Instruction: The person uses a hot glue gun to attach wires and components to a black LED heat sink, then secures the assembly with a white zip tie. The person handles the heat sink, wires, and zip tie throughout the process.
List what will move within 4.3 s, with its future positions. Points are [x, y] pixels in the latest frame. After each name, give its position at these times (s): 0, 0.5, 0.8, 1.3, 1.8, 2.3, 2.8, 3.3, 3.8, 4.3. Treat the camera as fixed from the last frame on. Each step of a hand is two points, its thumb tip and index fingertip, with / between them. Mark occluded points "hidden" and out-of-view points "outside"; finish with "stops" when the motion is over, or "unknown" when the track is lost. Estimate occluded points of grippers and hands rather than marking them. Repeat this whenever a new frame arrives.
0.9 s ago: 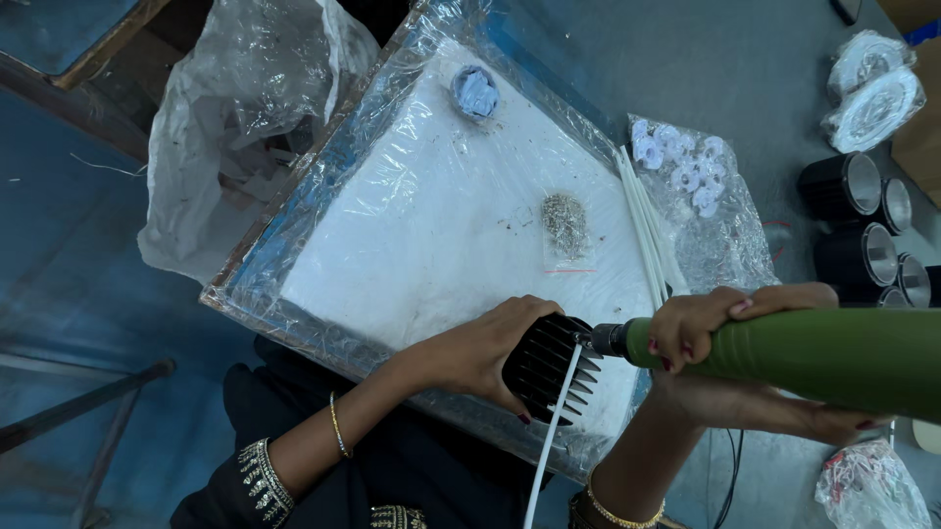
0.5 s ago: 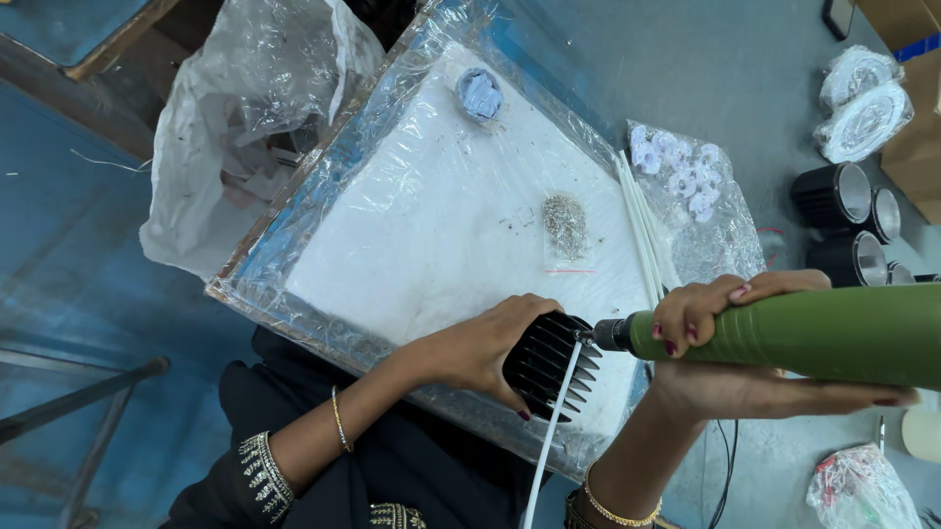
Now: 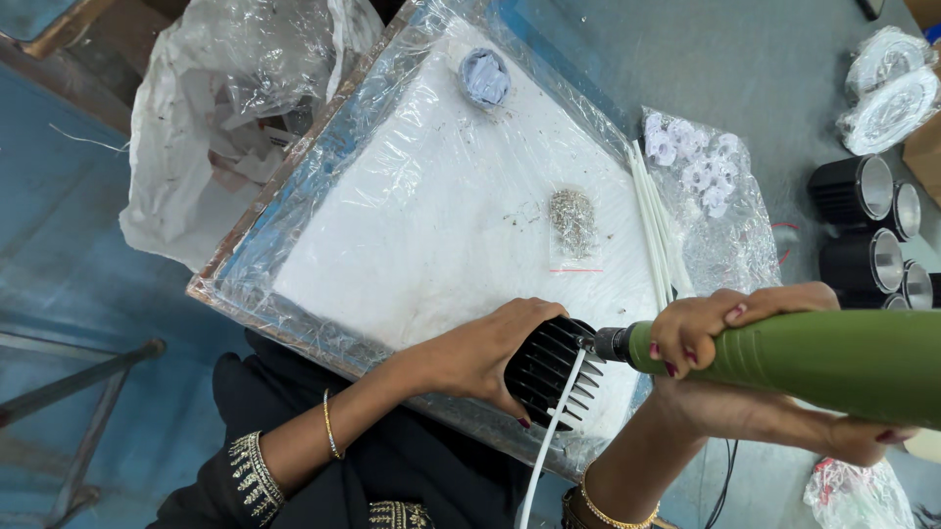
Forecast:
black finned LED heat sink with white-sleeved wire: [551, 372] [553, 359] [553, 360] [555, 362] [549, 367] [546, 347] [648, 298] [734, 117] [761, 54] [767, 58]
green electric screwdriver: [801, 357] [845, 371] [847, 373] [835, 375] [796, 377] [877, 299] outside stops
left hand: [526, 430]/[564, 316] [529, 421]/[566, 313] [526, 423]/[563, 310] [528, 425]/[567, 314] [522, 428]/[560, 315] [519, 407]/[562, 307] [633, 291]/[651, 278] [638, 242]/[658, 236] [620, 286]/[603, 293] [563, 266]/[535, 272]
right hand: [867, 463]/[747, 318] [928, 461]/[795, 337] [929, 460]/[792, 339] [920, 479]/[786, 345] [868, 472]/[763, 338] outside/[815, 299] [637, 356]/[755, 265] [725, 100]/[837, 57] [712, 19]/outside [531, 487]/[524, 455]

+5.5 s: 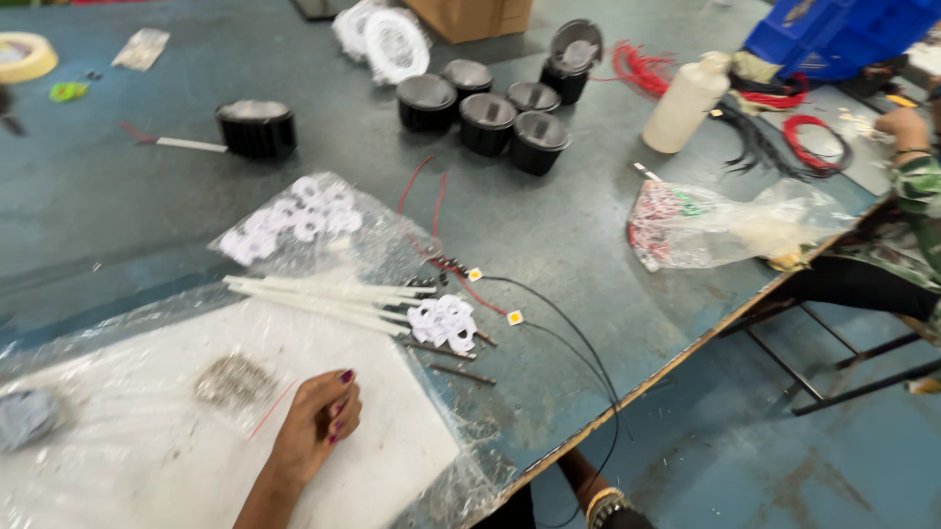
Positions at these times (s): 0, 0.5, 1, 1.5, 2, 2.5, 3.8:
black smartphone: hidden [584, 479] outside outside outside outside hidden
left hand: [345, 375]/[333, 406] [372, 370]/[357, 402] [360, 367]/[345, 405] [352, 366]/[335, 407] [351, 366]/[335, 408] [351, 365]/[336, 407] [356, 348]/[340, 391]
right hand: [512, 421]/[510, 383] [551, 471]/[565, 427] outside/[549, 506] outside/[550, 506] outside/[545, 502] outside/[545, 486] [476, 450]/[483, 423]

